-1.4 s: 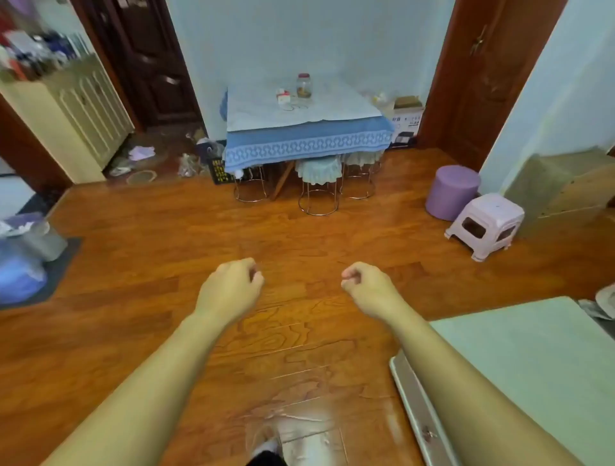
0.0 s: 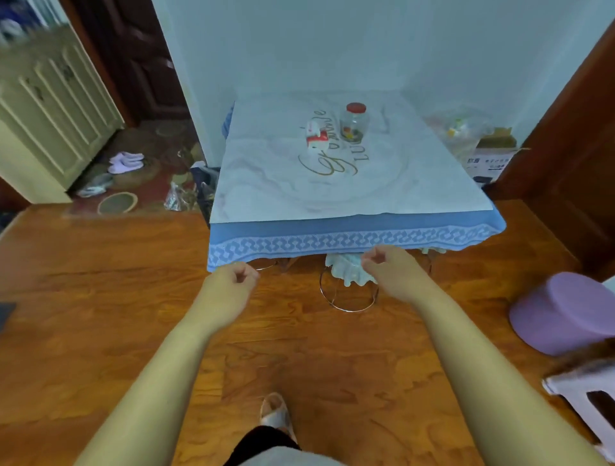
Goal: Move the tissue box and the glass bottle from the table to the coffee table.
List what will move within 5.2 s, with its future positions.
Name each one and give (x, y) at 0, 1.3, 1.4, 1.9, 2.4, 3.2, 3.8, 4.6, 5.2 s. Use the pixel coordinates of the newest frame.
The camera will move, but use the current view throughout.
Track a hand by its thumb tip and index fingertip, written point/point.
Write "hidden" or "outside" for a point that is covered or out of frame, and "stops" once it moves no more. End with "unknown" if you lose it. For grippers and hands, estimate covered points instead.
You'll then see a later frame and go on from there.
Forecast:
red and white tissue pack: (316, 135) (316, 135) (315, 136) (321, 142) (302, 160) (288, 159) (293, 168) (365, 309) outside
glass jar with red lid: (354, 123) (354, 123) (354, 123) (354, 123) (354, 123) (355, 122) (350, 167) (390, 407) hidden
left hand: (255, 274)/(262, 283) (275, 154)/(276, 155) (274, 153)/(275, 154) (304, 144)/(305, 152) (303, 147)/(302, 152) (289, 145)/(287, 148) (292, 156)/(291, 161) (362, 295)/(366, 296) outside
right hand: (365, 256)/(361, 260) (324, 143)/(325, 129) (322, 144)/(323, 133) (334, 145)/(333, 138) (347, 130)/(348, 122) (347, 114)/(359, 104) (349, 150)/(365, 152) (373, 384)/(435, 420) unknown

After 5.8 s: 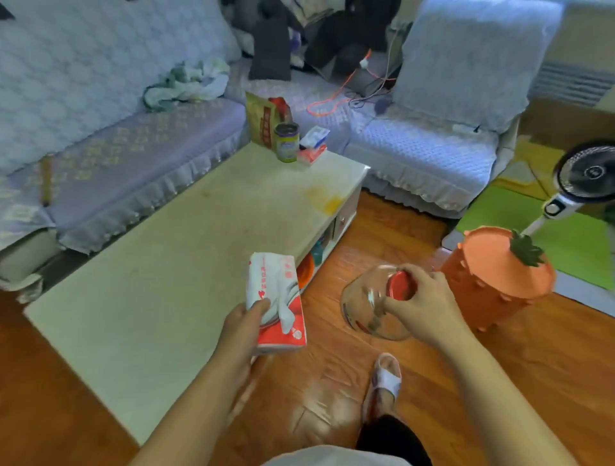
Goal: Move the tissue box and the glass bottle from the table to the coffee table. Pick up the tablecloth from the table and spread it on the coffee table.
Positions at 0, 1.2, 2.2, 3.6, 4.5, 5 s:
red and white tissue pack: (276, 301) (327, 146) (341, 158) (335, 135) hidden hidden
glass jar with red lid: (379, 302) (383, 125) (338, 126) (344, 120) hidden hidden
left hand: (267, 300)/(270, 302) (328, 143)/(324, 150) (341, 154)/(334, 163) (338, 168)/(334, 170) outside unknown
right hand: (380, 298)/(398, 263) (381, 127)/(382, 122) (336, 134)/(331, 127) (338, 132)/(331, 130) (185, 279)/(168, 298) unknown

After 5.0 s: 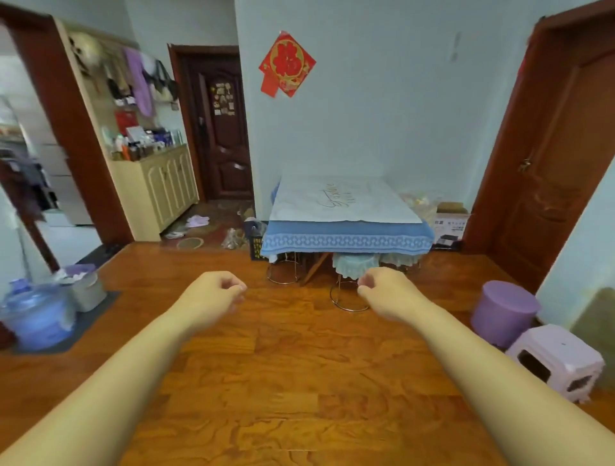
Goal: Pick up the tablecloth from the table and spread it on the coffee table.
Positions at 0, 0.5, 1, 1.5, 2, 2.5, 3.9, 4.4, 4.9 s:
white marble-print tablecloth with gold lettering: (338, 198) (338, 198) (338, 198) (338, 198) (338, 198) (336, 199) (355, 212) (338, 205) (338, 208)
left hand: (243, 283)/(249, 290) (251, 229)/(256, 232) (272, 220)/(276, 223) (278, 216)/(280, 217) (275, 210)/(275, 216) (278, 205)/(279, 209) (326, 214)/(325, 217) (324, 207)/(325, 211) (333, 211)/(329, 214)
right hand: (360, 285)/(358, 285) (320, 235)/(318, 238) (325, 223)/(323, 227) (321, 212)/(319, 212) (325, 210)/(324, 212) (341, 212)/(339, 214) (399, 197)/(400, 199) (350, 210)/(347, 212) (363, 212)/(361, 220)

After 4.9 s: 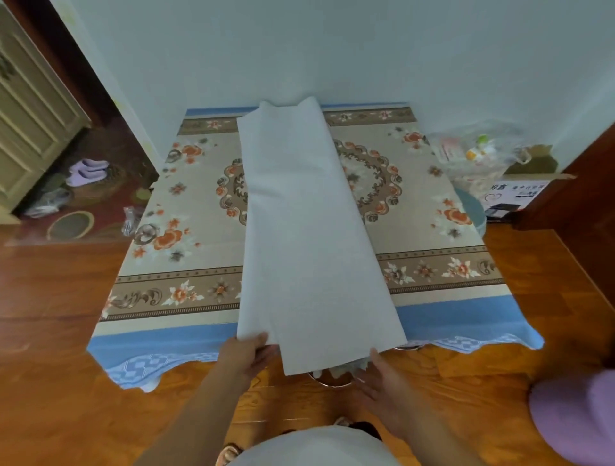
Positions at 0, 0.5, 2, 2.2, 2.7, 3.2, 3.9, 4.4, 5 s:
white marble-print tablecloth with gold lettering: (306, 231) (302, 253) outside hidden hidden hidden hidden hidden hidden
left hand: (269, 342)/(261, 340) (224, 419)/(230, 412) unknown
right hand: (366, 349)/(358, 363) (318, 379)/(320, 377) unknown

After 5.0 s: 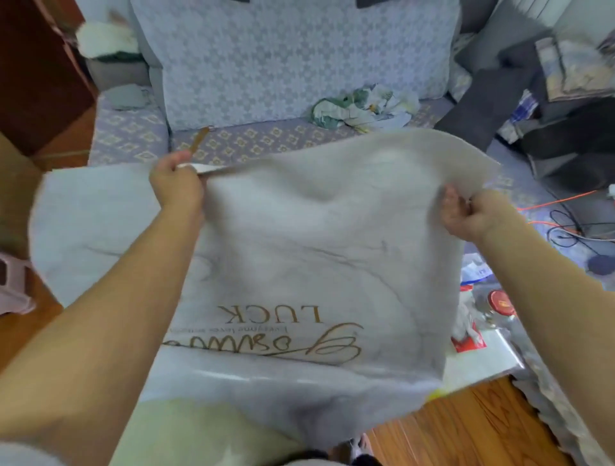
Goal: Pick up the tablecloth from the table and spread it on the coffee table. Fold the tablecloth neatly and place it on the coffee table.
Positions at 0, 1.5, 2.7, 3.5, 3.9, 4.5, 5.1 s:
white marble-print tablecloth with gold lettering: (279, 279) (238, 346) (258, 429) outside (235, 456) (232, 439) (258, 326)
left hand: (188, 172)/(187, 154) (190, 419)/(207, 427) outside outside unknown
right hand: (450, 195)/(452, 183) (361, 420)/(363, 417) outside outside unknown

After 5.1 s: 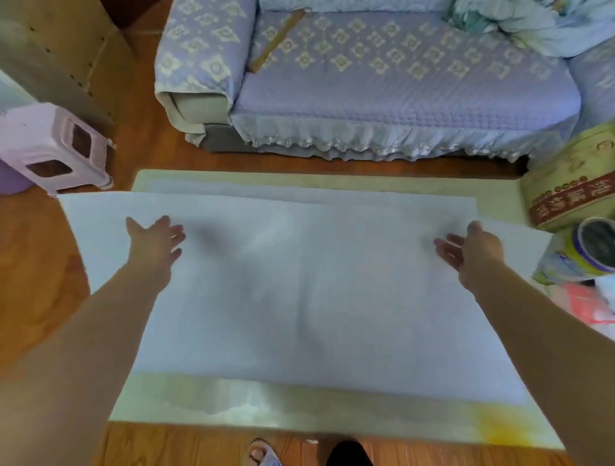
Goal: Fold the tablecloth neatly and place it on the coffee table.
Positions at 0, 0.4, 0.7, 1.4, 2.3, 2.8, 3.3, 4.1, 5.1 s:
white marble-print tablecloth with gold lettering: (312, 288) (303, 279) (298, 276) (285, 282) (280, 243) (282, 238) (279, 237) (231, 236) (221, 229)
left hand: (147, 217)/(177, 217) (252, 325)/(249, 297) (243, 336)/(243, 314) (236, 275)/(237, 269) (247, 198)/(238, 201) (233, 185)/(233, 188) (235, 183)/(233, 186) (174, 189)/(143, 180) (151, 185)/(151, 186)
right hand: (467, 229)/(461, 233) (350, 309)/(350, 295) (314, 332)/(323, 310) (322, 265)/(322, 248) (317, 201)/(316, 204) (316, 190)/(318, 192) (317, 189)/(316, 191) (240, 191)/(243, 182) (238, 183)/(244, 186)

